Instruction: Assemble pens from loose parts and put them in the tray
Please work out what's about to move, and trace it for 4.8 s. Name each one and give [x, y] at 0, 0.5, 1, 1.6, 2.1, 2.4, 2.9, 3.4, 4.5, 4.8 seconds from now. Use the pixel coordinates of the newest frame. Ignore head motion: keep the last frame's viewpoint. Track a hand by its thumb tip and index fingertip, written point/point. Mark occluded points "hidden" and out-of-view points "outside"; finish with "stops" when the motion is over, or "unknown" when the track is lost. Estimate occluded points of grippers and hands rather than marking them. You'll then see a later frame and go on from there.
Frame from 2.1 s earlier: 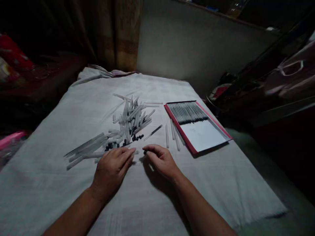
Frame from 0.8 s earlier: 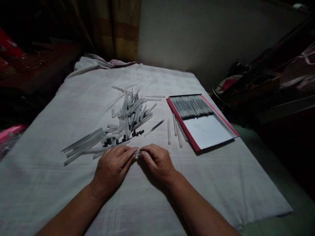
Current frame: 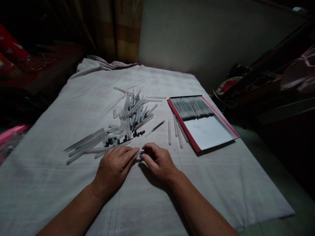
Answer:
translucent pen barrel: [129, 154] [129, 155] [129, 155] [129, 154] [128, 154] [129, 154] [130, 153] [148, 142] [147, 135] [140, 140]
black pen end plug: [143, 151] [143, 152] [143, 152] [143, 152] [142, 152] [142, 153] [145, 152] [163, 140] [160, 140] [155, 144]
left hand: [136, 157]/[139, 150] [136, 157]/[139, 151] [136, 157]/[139, 151] [135, 157]/[139, 151] [135, 158]/[138, 151] [136, 159]/[139, 152] [137, 158]/[139, 152] [106, 142]/[113, 136] [111, 137]/[111, 130] [108, 134]/[107, 135]
right hand: [144, 155]/[141, 151] [145, 155]/[142, 155] [145, 155]/[141, 153] [145, 155]/[141, 156] [144, 154]/[142, 157] [144, 155]/[144, 161] [143, 156]/[140, 152] [163, 135]/[162, 138] [160, 139]/[160, 139] [156, 144]/[152, 140]

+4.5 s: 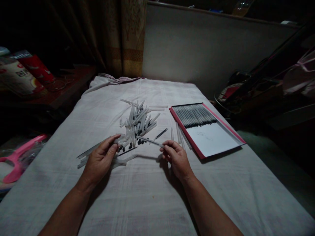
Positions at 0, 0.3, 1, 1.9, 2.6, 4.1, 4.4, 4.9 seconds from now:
translucent pen barrel: [151, 142] [144, 147] [138, 149] [139, 156] [187, 122] [181, 116] stops
black pen end plug: [164, 147] [159, 150] [155, 152] [152, 157] hidden hidden hidden hidden
clear pen cap: [120, 138] [121, 142] [122, 147] [129, 154] hidden hidden hidden hidden
translucent pen barrel: [121, 155] [121, 155] [121, 155] [121, 155] [121, 155] [121, 155] [119, 157] [115, 154]
left hand: [118, 144]/[119, 138] [117, 141]/[115, 142] [126, 146]/[124, 146] [134, 154]/[133, 155] [128, 148]/[130, 145] [119, 149]/[117, 149] [122, 158]/[121, 156] [124, 153]/[128, 147]
right hand: [163, 146]/[164, 146] [159, 151]/[156, 147] [154, 153]/[151, 150] [152, 159]/[148, 163] [189, 121]/[186, 122] [152, 136]/[149, 136] [151, 147]/[147, 146] [152, 148]/[148, 146]

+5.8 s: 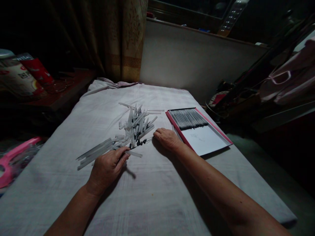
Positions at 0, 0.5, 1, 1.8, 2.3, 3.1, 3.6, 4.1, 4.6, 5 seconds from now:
translucent pen barrel: [128, 152] [128, 152] [129, 152] [114, 152] [134, 153] [136, 155] stops
black ink refill: [154, 138] [169, 134] [145, 145] hidden hidden hidden hidden hidden hidden hidden
black pen end plug: hidden hidden [146, 141] [147, 138] [150, 151] [150, 152] [150, 157] [150, 155] stops
left hand: [128, 156]/[128, 149] [129, 156]/[128, 151] [129, 156]/[128, 152] [124, 152]/[124, 149] [133, 159]/[134, 153] [135, 160]/[135, 156] [137, 162]/[137, 160] stops
right hand: [157, 136]/[156, 138] [163, 137]/[167, 134] [147, 148]/[146, 145] [148, 138]/[146, 138] [151, 153]/[148, 150] [151, 154]/[145, 152] [149, 153]/[150, 160] [152, 155]/[147, 156] [152, 157]/[149, 154] [152, 157]/[149, 155]

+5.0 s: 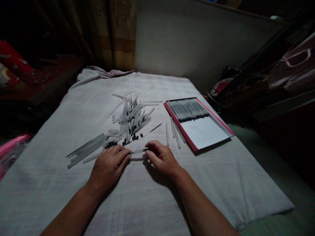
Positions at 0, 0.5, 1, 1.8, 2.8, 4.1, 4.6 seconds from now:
translucent pen barrel: [131, 152] [130, 153] [131, 153] [131, 153] [139, 146] [142, 140] [139, 143]
black pen end plug: [146, 149] [145, 150] [145, 150] [145, 150] [154, 144] stops
clear pen cap: hidden hidden hidden hidden [110, 138] [118, 141] [123, 144]
left hand: [129, 157]/[130, 154] [130, 156]/[131, 154] [130, 157]/[130, 154] [130, 156]/[131, 155] [110, 141]/[110, 139] [123, 147]/[120, 143] [124, 150]/[124, 139]
right hand: [147, 152]/[145, 150] [147, 152]/[146, 153] [147, 152]/[145, 151] [147, 152]/[144, 152] [152, 146]/[151, 145] [156, 143]/[154, 141] [155, 144]/[152, 142]

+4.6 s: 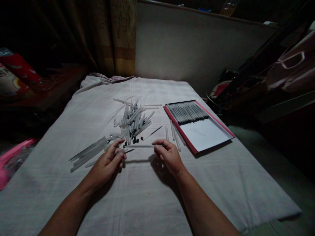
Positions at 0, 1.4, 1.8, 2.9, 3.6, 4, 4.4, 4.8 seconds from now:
translucent pen barrel: [139, 146] [136, 157] [136, 156] [174, 115] [173, 114] [173, 114] hidden hidden
black pen end plug: [155, 146] [149, 156] [148, 156] hidden hidden hidden hidden hidden
clear pen cap: [124, 147] [127, 158] [127, 157] hidden hidden hidden hidden hidden
translucent pen barrel: [153, 105] [153, 105] [153, 105] [153, 105] [153, 105] [153, 105] [148, 105] [146, 113]
left hand: [125, 153]/[124, 142] [132, 160]/[131, 158] [132, 159]/[131, 158] [130, 152]/[129, 148] [122, 150]/[122, 146] [95, 143]/[93, 138] [102, 144]/[100, 138] [103, 144]/[101, 138]
right hand: [155, 147]/[152, 145] [149, 157]/[144, 158] [148, 157]/[143, 159] [178, 115]/[177, 116] [176, 115]/[175, 113] [155, 119]/[153, 116] [147, 105]/[148, 104] [142, 113]/[147, 119]

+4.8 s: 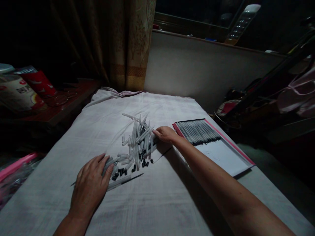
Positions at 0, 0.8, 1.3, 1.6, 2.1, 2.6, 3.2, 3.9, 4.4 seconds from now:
pile of loose pen parts: [139, 144] [136, 152] [138, 158] [144, 156] [147, 153] stops
translucent pen barrel: [131, 117] [129, 125] hidden hidden hidden hidden hidden hidden hidden
translucent pen barrel: hidden hidden hidden hidden [144, 171] [134, 191] [124, 177] [130, 188] [128, 177]
black ink refill: hidden hidden hidden hidden hidden hidden [146, 151] [164, 169] [160, 175]
left hand: [111, 166]/[108, 157] [112, 166]/[109, 158] [122, 174]/[119, 157] [134, 182]/[134, 162] [135, 185]/[135, 170] [132, 185]/[129, 182] [132, 185]/[130, 178] [132, 181]/[126, 168] [123, 174]/[119, 176]
right hand: [153, 131]/[156, 137] [135, 128]/[136, 127] [150, 144]/[149, 143] [165, 149]/[161, 146] [165, 182]/[158, 177] [157, 193]/[152, 188] [144, 158]/[143, 157] [162, 165]/[160, 152] [161, 177]/[159, 156]

